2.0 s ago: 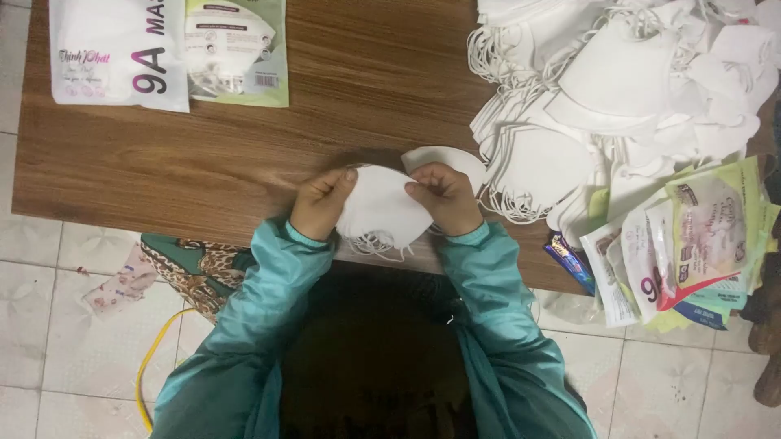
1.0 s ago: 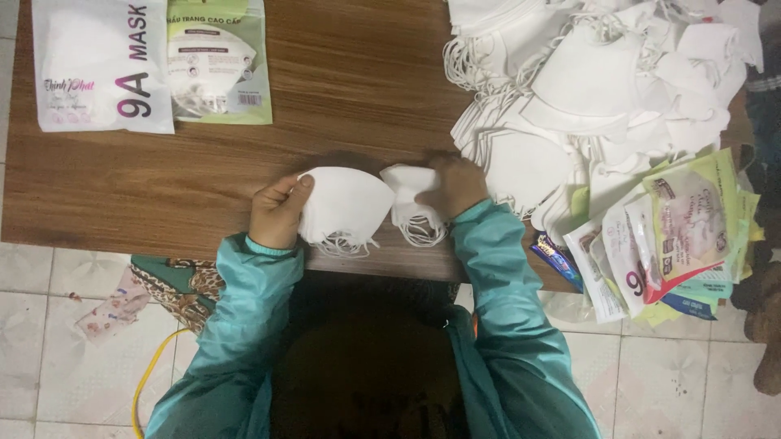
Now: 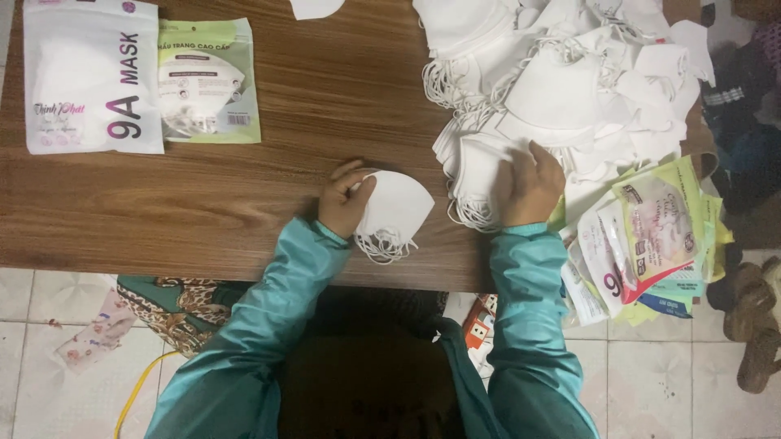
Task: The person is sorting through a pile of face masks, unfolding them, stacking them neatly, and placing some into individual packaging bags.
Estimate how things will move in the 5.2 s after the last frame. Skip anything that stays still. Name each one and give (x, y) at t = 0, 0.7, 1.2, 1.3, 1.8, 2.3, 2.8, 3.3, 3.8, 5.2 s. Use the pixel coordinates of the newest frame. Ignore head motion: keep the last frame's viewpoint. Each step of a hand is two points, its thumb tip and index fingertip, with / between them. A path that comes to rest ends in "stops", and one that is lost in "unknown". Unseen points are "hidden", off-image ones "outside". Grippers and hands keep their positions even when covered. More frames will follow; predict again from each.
stack of white face masks: (393, 210) (381, 215) (393, 216) (381, 202) (309, 181) (325, 191) (367, 209) (367, 210) (380, 215) (372, 205)
small bunch of white face masks: hidden hidden hidden hidden (378, 205) (437, 178) (488, 166) hidden hidden hidden
white folded face mask: (488, 166) (411, 217) (396, 214) hidden hidden hidden hidden hidden hidden hidden
white folded face mask: hidden hidden hidden hidden hidden hidden hidden (487, 165) (398, 218) hidden
left hand: (373, 176)/(374, 172) (364, 182)/(373, 184) (369, 192)/(376, 186) (347, 184)/(351, 175) (255, 167)/(266, 163) (273, 172)/(283, 169) (331, 188)/(338, 182) (335, 189)/(342, 184) (351, 193)/(358, 189) (344, 190)/(344, 175)
right hand: (505, 159)/(514, 152) (427, 202)/(428, 194) (410, 199)/(415, 193) (422, 184)/(425, 178) (380, 211)/(399, 171) (444, 198)/(461, 172) (501, 175)/(530, 147) (519, 167)/(523, 167) (418, 204)/(419, 199) (484, 180)/(516, 155)

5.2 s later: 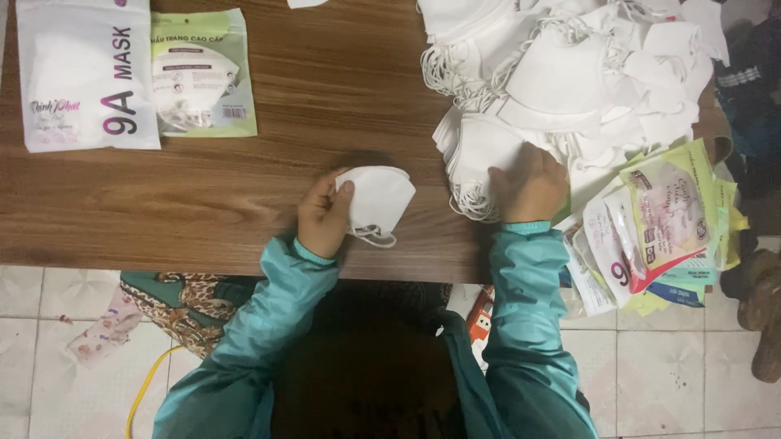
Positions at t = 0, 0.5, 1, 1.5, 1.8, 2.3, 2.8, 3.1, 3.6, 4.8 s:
stack of white face masks: (376, 200) (380, 204) (380, 203) (385, 206) (387, 208) (388, 210) (386, 209) (386, 208) (394, 219) (394, 219)
white folded face mask: (491, 151) (492, 151) (477, 179) (392, 202) (390, 206) hidden hidden hidden hidden hidden
white folded face mask: hidden hidden hidden (493, 151) (493, 151) (493, 151) (489, 154) (484, 167) (399, 223) hidden
left hand: (347, 186)/(347, 170) (350, 186)/(350, 174) (346, 186)/(348, 177) (350, 184)/(357, 180) (361, 193)/(363, 185) (361, 197)/(374, 183) (365, 197)/(372, 184) (366, 195)/(369, 183) (376, 199)/(379, 198) (367, 195)/(371, 199)
right hand: (493, 173)/(527, 146) (495, 169)/(515, 162) (499, 180)/(526, 150) (408, 202)/(421, 179) (398, 209)/(411, 183) (487, 164)/(525, 128) (486, 165)/(520, 139) (501, 167)/(507, 166) (414, 206)/(418, 197) (510, 161)/(518, 154)

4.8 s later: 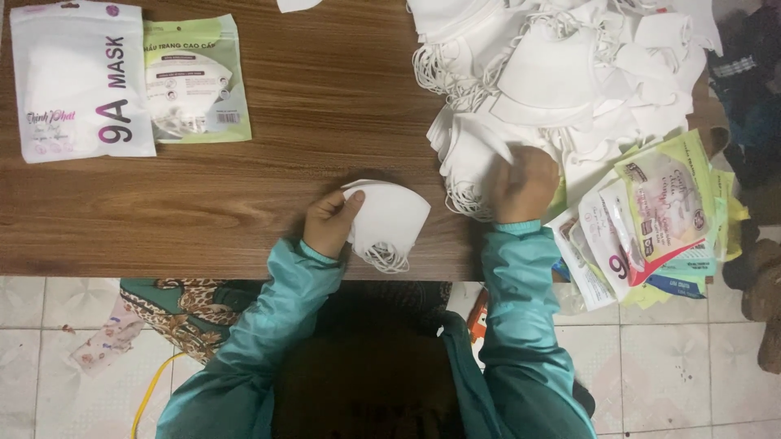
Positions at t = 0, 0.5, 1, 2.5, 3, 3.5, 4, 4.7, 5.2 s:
white folded face mask: (484, 148) (416, 205) (399, 214) hidden hidden hidden hidden hidden hidden
white folded face mask: hidden (487, 149) (487, 149) (477, 158) (411, 211) (395, 219) hidden hidden hidden
white folded face mask: hidden hidden hidden hidden (485, 156) (485, 156) (485, 156) (483, 155) (431, 206)
right hand: (502, 157)/(509, 150) (434, 201)/(441, 190) (417, 202)/(424, 196) (491, 156)/(499, 150) (428, 195)/(431, 187) (407, 202)/(410, 196) (492, 171)/(522, 140) (496, 170)/(510, 161) (440, 206)/(455, 172)

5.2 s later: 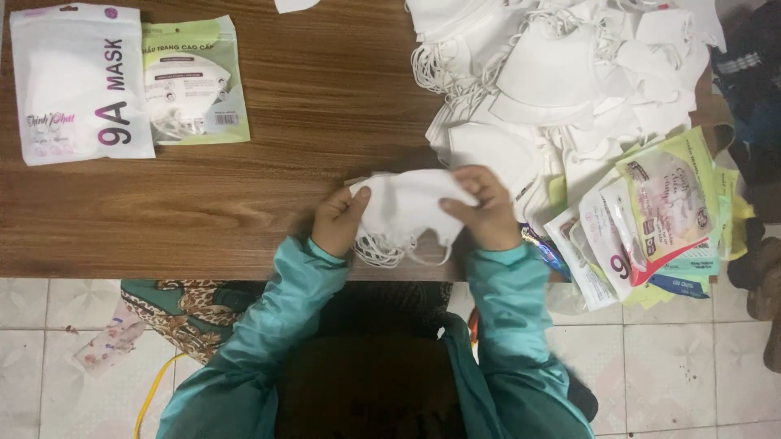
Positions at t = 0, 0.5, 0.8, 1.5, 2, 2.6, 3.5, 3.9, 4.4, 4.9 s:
white folded face mask: (430, 205) (391, 207) (389, 209) hidden hidden hidden hidden hidden hidden hidden
white folded face mask: hidden (484, 155) (484, 155) (484, 155) (486, 160) (395, 213) hidden hidden hidden hidden
white folded face mask: hidden hidden hidden hidden hidden (482, 154) (482, 154) (476, 154) (436, 204) (396, 211)
left hand: (365, 192)/(372, 192) (357, 186)/(370, 186) (359, 189)/(368, 191) (349, 187)/(358, 187) (350, 189)/(357, 188) (360, 190)/(372, 190) (360, 195)/(344, 158) (364, 199)/(371, 184) (363, 190)/(371, 184) (355, 196)/(370, 191)
right hand: (439, 205)/(454, 171) (397, 210)/(412, 181) (398, 206)/(414, 177) (481, 172)/(523, 134) (492, 172)/(510, 164) (411, 213)/(420, 199) (485, 170)/(524, 128) (487, 168)/(512, 145) (454, 198)/(464, 184) (413, 199)/(418, 179)

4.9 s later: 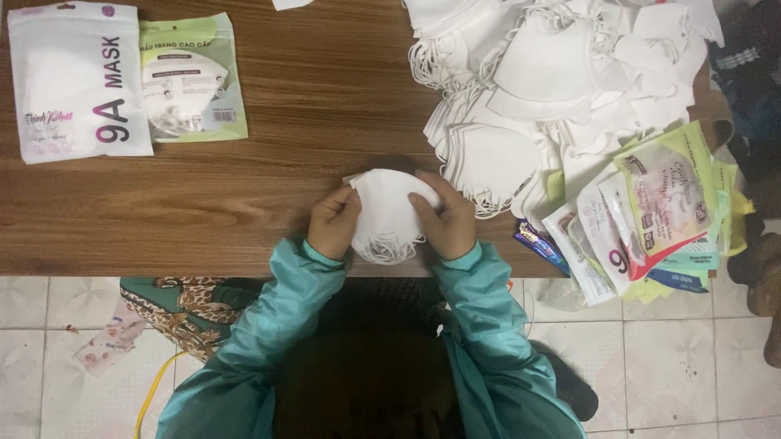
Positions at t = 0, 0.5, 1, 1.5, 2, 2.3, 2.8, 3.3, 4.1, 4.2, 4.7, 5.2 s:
stack of white face masks: (390, 211) (386, 205) (383, 214) (381, 220) (377, 221) (378, 221) (377, 222) (384, 215) (381, 216) (378, 213) (384, 214) (385, 214)
left hand: (353, 194)/(368, 188) (342, 187)/(358, 181) (351, 192)/(363, 189) (368, 200)/(377, 200) (368, 201)/(377, 201) (355, 192)/(374, 207) (366, 195)/(377, 207) (354, 192)/(362, 200) (350, 196)/(354, 189) (344, 191)/(345, 182) (354, 194)/(361, 184) (354, 194)/(361, 184)
right hand: (412, 196)/(416, 176) (427, 198)/(432, 187) (398, 203)/(407, 179) (388, 202)/(389, 177) (388, 202)/(385, 182) (388, 204)/(383, 184) (391, 206)/(385, 199) (445, 220)/(452, 199) (468, 167)/(471, 164) (485, 162)/(500, 154) (488, 168)/(523, 127) (489, 165)/(519, 140)

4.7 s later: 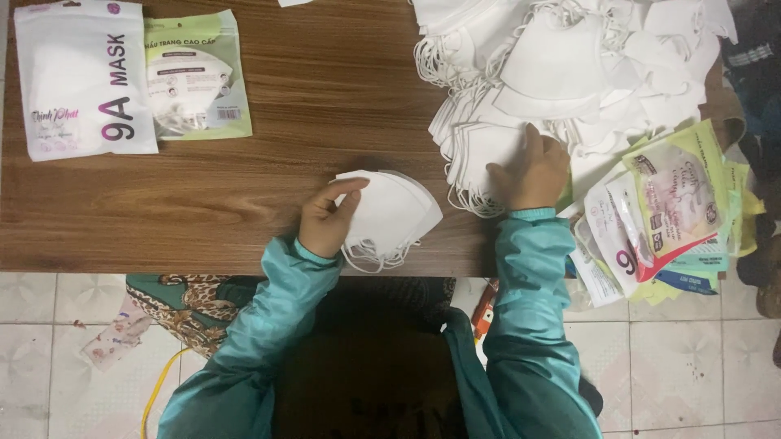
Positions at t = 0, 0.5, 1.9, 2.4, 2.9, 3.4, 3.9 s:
stack of white face masks: (388, 213) (389, 213) (390, 213) (391, 215) (388, 214) (382, 218) (271, 172)
white folded face mask: (494, 156) (494, 156) (494, 156) (494, 159) (466, 213) (382, 214) hidden
left hand: (358, 193)/(365, 183) (358, 193)/(365, 183) (360, 194)/(367, 185) (360, 197)/(367, 186) (359, 192)/(365, 183) (358, 196)/(360, 201) (220, 164)/(231, 166)
right hand: (493, 167)/(530, 126) (495, 164)/(525, 139) (498, 160)/(514, 139) (494, 165)/(513, 154) (472, 213)/(485, 192) (410, 205)/(414, 190) (400, 205)/(419, 180)

